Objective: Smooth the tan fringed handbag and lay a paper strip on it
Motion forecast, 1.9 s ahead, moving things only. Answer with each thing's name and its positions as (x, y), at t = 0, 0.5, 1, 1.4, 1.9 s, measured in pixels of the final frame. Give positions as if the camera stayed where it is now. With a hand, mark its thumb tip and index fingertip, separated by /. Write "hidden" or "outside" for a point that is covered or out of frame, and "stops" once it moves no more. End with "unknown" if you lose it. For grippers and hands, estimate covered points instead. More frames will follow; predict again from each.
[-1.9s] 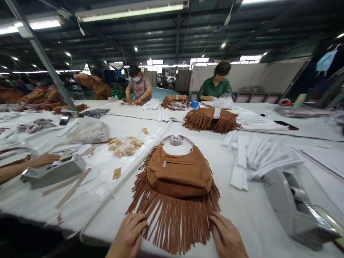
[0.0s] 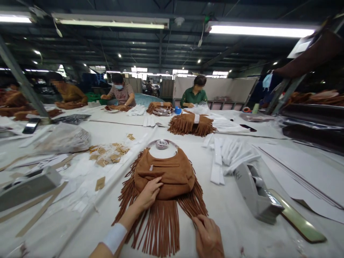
left hand: (158, 188)/(164, 184) (155, 213)/(160, 202) (156, 220)/(164, 207) (157, 215)/(160, 213) (152, 216)/(158, 212)
right hand: (199, 225)/(192, 217) (176, 216)/(163, 207) (174, 216)/(162, 210) (171, 215)/(166, 213) (178, 218)/(170, 213)

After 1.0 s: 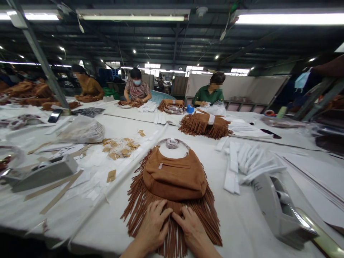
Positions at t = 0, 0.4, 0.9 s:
left hand: (164, 222)/(173, 210) (165, 217)/(168, 216) (160, 217)/(166, 213)
right hand: (183, 220)/(170, 212) (179, 219)/(175, 217) (186, 223)/(179, 216)

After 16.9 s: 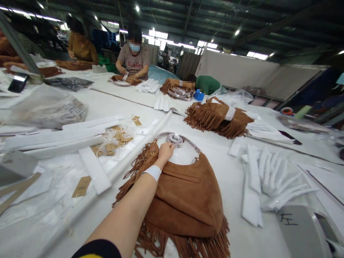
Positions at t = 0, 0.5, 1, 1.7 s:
tan fringed handbag: (184, 195) (183, 193) (178, 200) (181, 207)
left hand: (175, 145)/(173, 147) (169, 142)/(167, 136) (139, 253)/(142, 226) (117, 253)/(120, 252)

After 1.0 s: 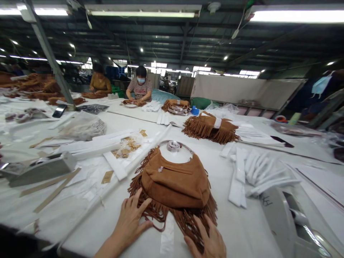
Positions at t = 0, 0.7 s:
left hand: (149, 219)/(151, 200) (135, 214)/(136, 217)
right hand: (188, 238)/(195, 220) (205, 229)/(200, 220)

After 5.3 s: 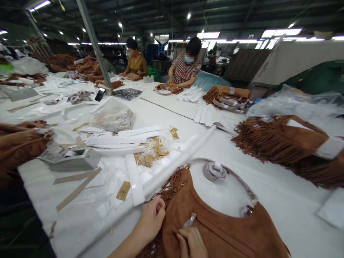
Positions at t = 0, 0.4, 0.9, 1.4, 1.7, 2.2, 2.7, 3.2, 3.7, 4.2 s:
tan fringed handbag: (220, 237) outside outside outside outside outside outside outside (207, 251) outside
left hand: (162, 207)/(164, 211) (173, 212)/(167, 221) (172, 210)/(168, 213) (163, 207)/(160, 211) (165, 209)/(161, 211) outside/(177, 221) outside outside outside (134, 254)/outside
right hand: (180, 233)/(176, 234) outside outside outside outside outside outside outside outside outside

